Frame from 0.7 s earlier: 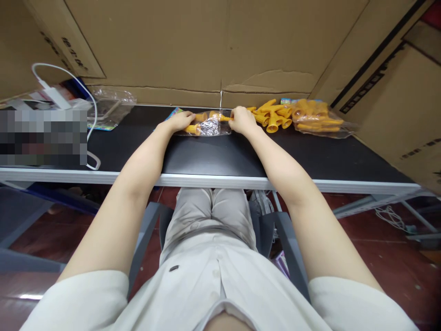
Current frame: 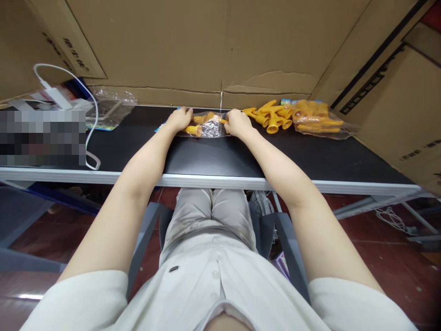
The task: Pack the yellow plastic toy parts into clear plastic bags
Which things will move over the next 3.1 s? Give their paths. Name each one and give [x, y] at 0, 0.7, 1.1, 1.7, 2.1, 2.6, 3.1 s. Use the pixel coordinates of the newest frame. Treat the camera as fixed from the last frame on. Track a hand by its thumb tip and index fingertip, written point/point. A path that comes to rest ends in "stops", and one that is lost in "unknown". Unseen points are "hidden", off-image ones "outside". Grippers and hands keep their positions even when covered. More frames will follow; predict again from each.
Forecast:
clear plastic bag with colorful header: [203, 124] [206, 124] [207, 124] [209, 124] stops
yellow plastic toy part: [218, 120] [207, 118] [205, 119] [210, 120] hidden hidden hidden
left hand: [189, 109]/[186, 110] [190, 104]/[191, 106] [191, 97]/[194, 102] [192, 99]/[193, 113] [195, 94]/[197, 113] [193, 94]/[195, 114] [196, 97]/[197, 113]
right hand: [222, 125]/[223, 121] [210, 128]/[212, 121] [207, 130]/[207, 117] [208, 128]/[205, 124] [207, 131]/[202, 132] [205, 130]/[202, 134] [202, 129]/[202, 133]

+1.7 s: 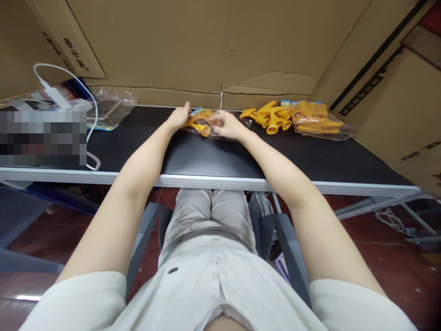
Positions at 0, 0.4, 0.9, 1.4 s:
right hand: [207, 129]/[205, 125] [206, 131]/[202, 133] stops

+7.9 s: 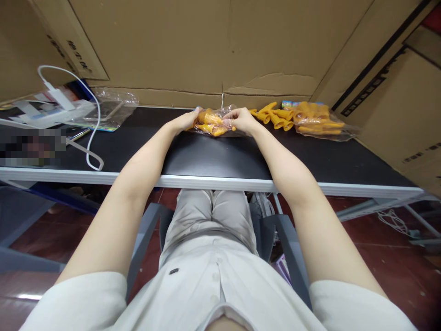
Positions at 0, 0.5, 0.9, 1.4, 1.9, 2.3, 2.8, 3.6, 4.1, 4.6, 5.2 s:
clear plastic bag with colorful header: [215, 123] [216, 124] [216, 123] [214, 124] [212, 123] [210, 123] [207, 119] [212, 133] [215, 138] stops
left hand: [204, 105]/[209, 109] [211, 119]/[211, 116] [207, 107]/[207, 105] [201, 112]/[201, 114] [197, 107]/[200, 116] [192, 111]/[194, 117] [195, 115]/[196, 105] [194, 113]/[197, 110] [198, 119]/[198, 117] [195, 124]/[198, 116] [198, 120]/[198, 119]
right hand: [219, 125]/[222, 121] [218, 129]/[222, 124] [217, 127]/[216, 119] [212, 137]/[216, 132] [204, 140]/[211, 133] [211, 124]/[211, 125] [227, 122]/[228, 124] [237, 121]/[237, 116] [234, 122]/[232, 118] [234, 123]/[232, 119] [236, 121]/[233, 124]

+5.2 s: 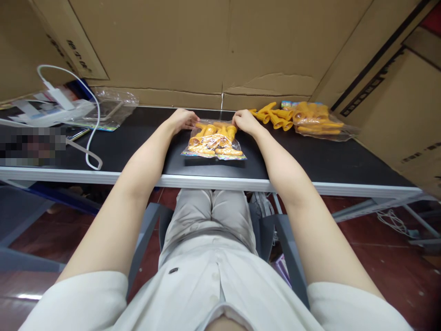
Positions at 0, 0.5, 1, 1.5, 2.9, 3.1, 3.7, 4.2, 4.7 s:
clear plastic bag with colorful header: [214, 140] [205, 142] [209, 138] hidden [313, 103] stops
clear plastic bag with colorful header: [111, 109] [111, 109] [111, 109] [111, 109] [111, 109] [111, 109] [112, 110] [122, 112] [145, 114]
pile of yellow toy parts: [274, 116] [274, 116] [274, 116] [274, 116] [274, 116] [274, 116] [271, 114] [262, 115] [256, 118]
left hand: [197, 120]/[197, 119] [199, 119]/[204, 112] [200, 111]/[203, 99] [186, 118]/[186, 106] [179, 120]/[175, 110] [159, 120]/[142, 107] [149, 121]/[129, 119] [154, 120]/[136, 120] unknown
right hand: [235, 120]/[232, 124] [224, 129]/[227, 127] [222, 119]/[222, 118] unknown

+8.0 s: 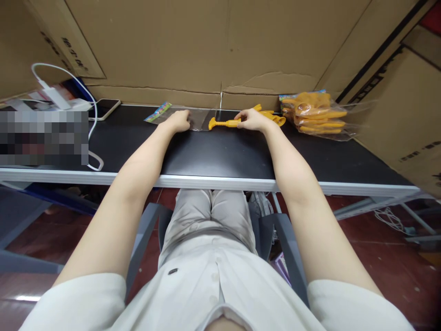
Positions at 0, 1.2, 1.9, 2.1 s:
clear plastic bag with colorful header: [183, 118] [194, 117] [209, 119] [213, 120]
yellow plastic toy part: [225, 123] [223, 126] [213, 123] [213, 122]
left hand: [187, 124]/[189, 116] [214, 122]/[214, 123] unknown
right hand: [234, 128]/[233, 123] [222, 132]/[223, 128] [218, 130]/[223, 127] [217, 129]/[225, 128]

